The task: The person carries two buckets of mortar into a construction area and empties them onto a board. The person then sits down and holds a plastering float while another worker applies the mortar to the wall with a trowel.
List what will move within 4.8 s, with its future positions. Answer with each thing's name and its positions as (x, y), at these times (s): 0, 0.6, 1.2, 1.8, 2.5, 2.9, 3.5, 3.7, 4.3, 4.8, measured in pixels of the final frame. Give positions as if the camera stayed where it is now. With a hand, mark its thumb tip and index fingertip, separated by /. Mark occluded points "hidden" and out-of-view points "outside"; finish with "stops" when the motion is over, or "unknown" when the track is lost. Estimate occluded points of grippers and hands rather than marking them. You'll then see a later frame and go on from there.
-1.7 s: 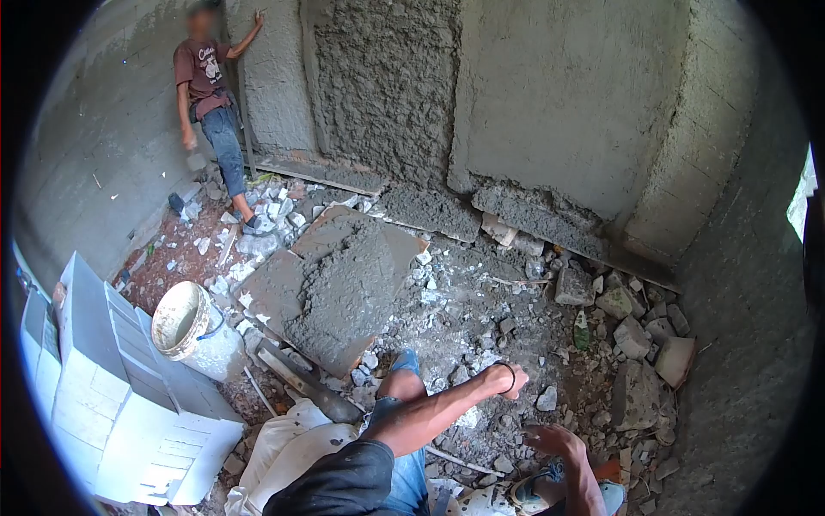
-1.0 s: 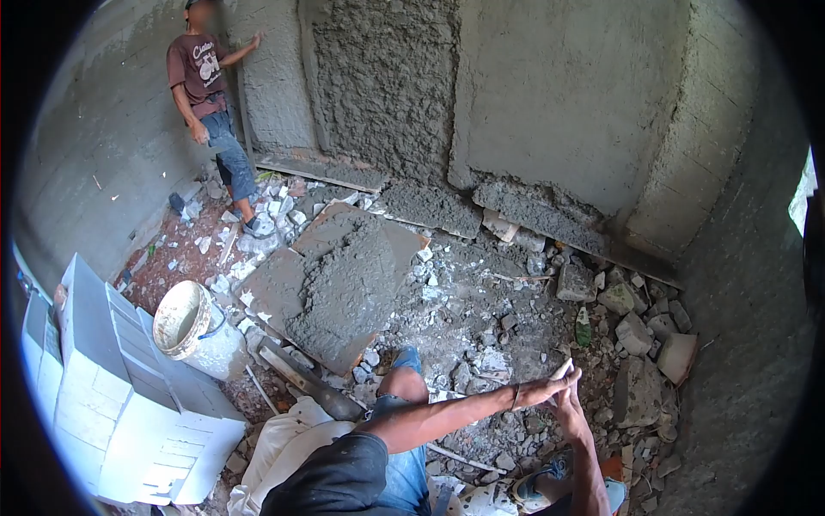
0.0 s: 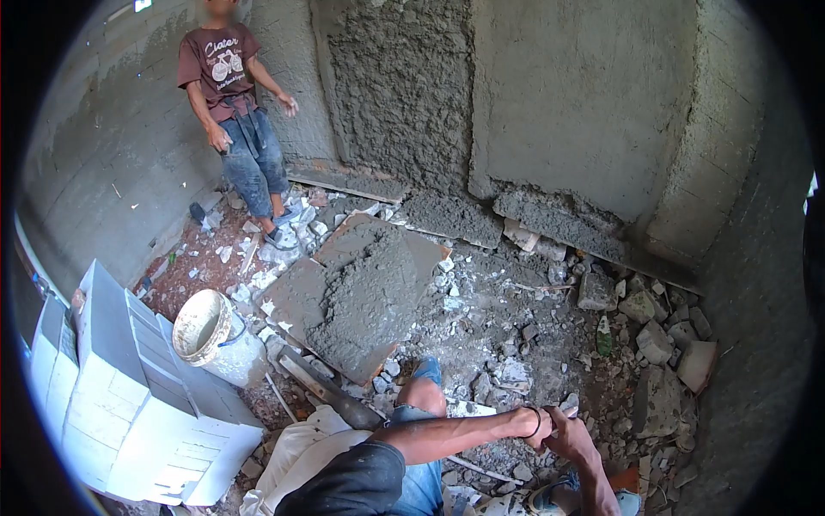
left hand: (539, 451)/(544, 433) (530, 452)/(531, 438) (530, 445)/(531, 432) (535, 441)/(542, 426) (533, 441)/(539, 425) (540, 436)/(538, 427) stops

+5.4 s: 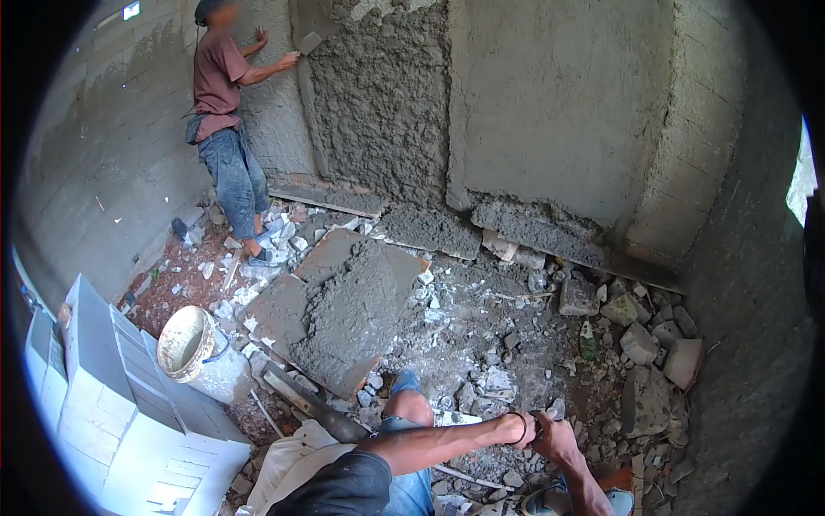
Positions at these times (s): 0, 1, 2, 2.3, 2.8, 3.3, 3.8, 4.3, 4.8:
left hand: (525, 443)/(525, 432) (525, 441)/(527, 431) (517, 409)/(525, 379) (519, 411)/(528, 382) (516, 395)/(523, 364) (505, 377)/(509, 345) stops
right hand: (527, 438)/(534, 411) (528, 437)/(535, 411) (530, 451)/(539, 432) (529, 452)/(537, 434) (538, 447)/(548, 435) (545, 445)/(554, 427) (546, 443)/(554, 426) (540, 445)/(547, 421) (534, 448)/(543, 425)

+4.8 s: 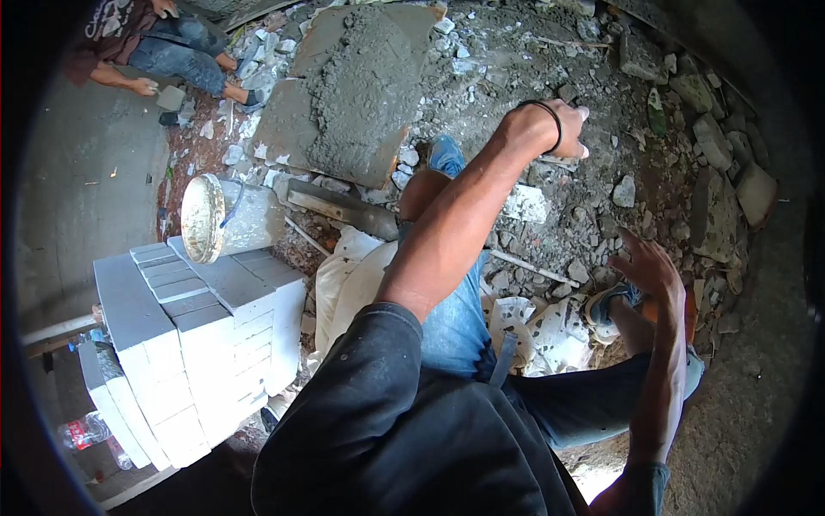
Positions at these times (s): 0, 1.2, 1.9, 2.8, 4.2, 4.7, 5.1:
plastering float: (340, 209) (340, 209) (340, 209) (345, 210) outside (717, 221) (652, 254)
left hand: (582, 151)/(578, 105) (585, 155)/(579, 114) (584, 153)/(580, 116) (314, 202)/(310, 206) (381, 64)/(345, 29) (651, 238)/(653, 207) (591, 274)/(601, 239)
right hand: (614, 259)/(625, 225) (614, 257)/(621, 228) (614, 256)/(620, 231) (616, 272)/(620, 247) (669, 226)/(677, 204) (723, 273)/(718, 248) (651, 255)/(668, 253)

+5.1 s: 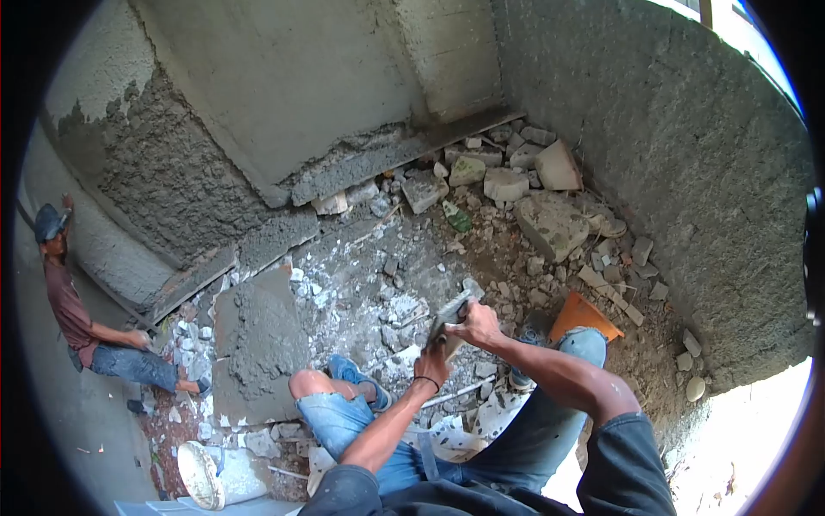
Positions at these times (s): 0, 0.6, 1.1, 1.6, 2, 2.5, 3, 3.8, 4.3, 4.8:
plastering float: (450, 319) (438, 330) (425, 330) (407, 333) (412, 330) (409, 341) (416, 343) (422, 341) (391, 354) (388, 358)
left hand: (454, 364)/(439, 340) (362, 289)/(353, 275) (374, 311)/(365, 289) (372, 314)/(367, 288) (372, 314)/(366, 288) (375, 315)/(368, 291) (370, 315)/(362, 297) stops
right hand: (445, 320)/(467, 305) (433, 341)/(451, 327) (420, 347)/(435, 331) (415, 351)/(427, 334) (423, 349)/(432, 345) (411, 348)/(426, 334) (414, 354)/(415, 334) (427, 355)/(440, 333) (407, 384)/(396, 347) (402, 382)/(391, 344)

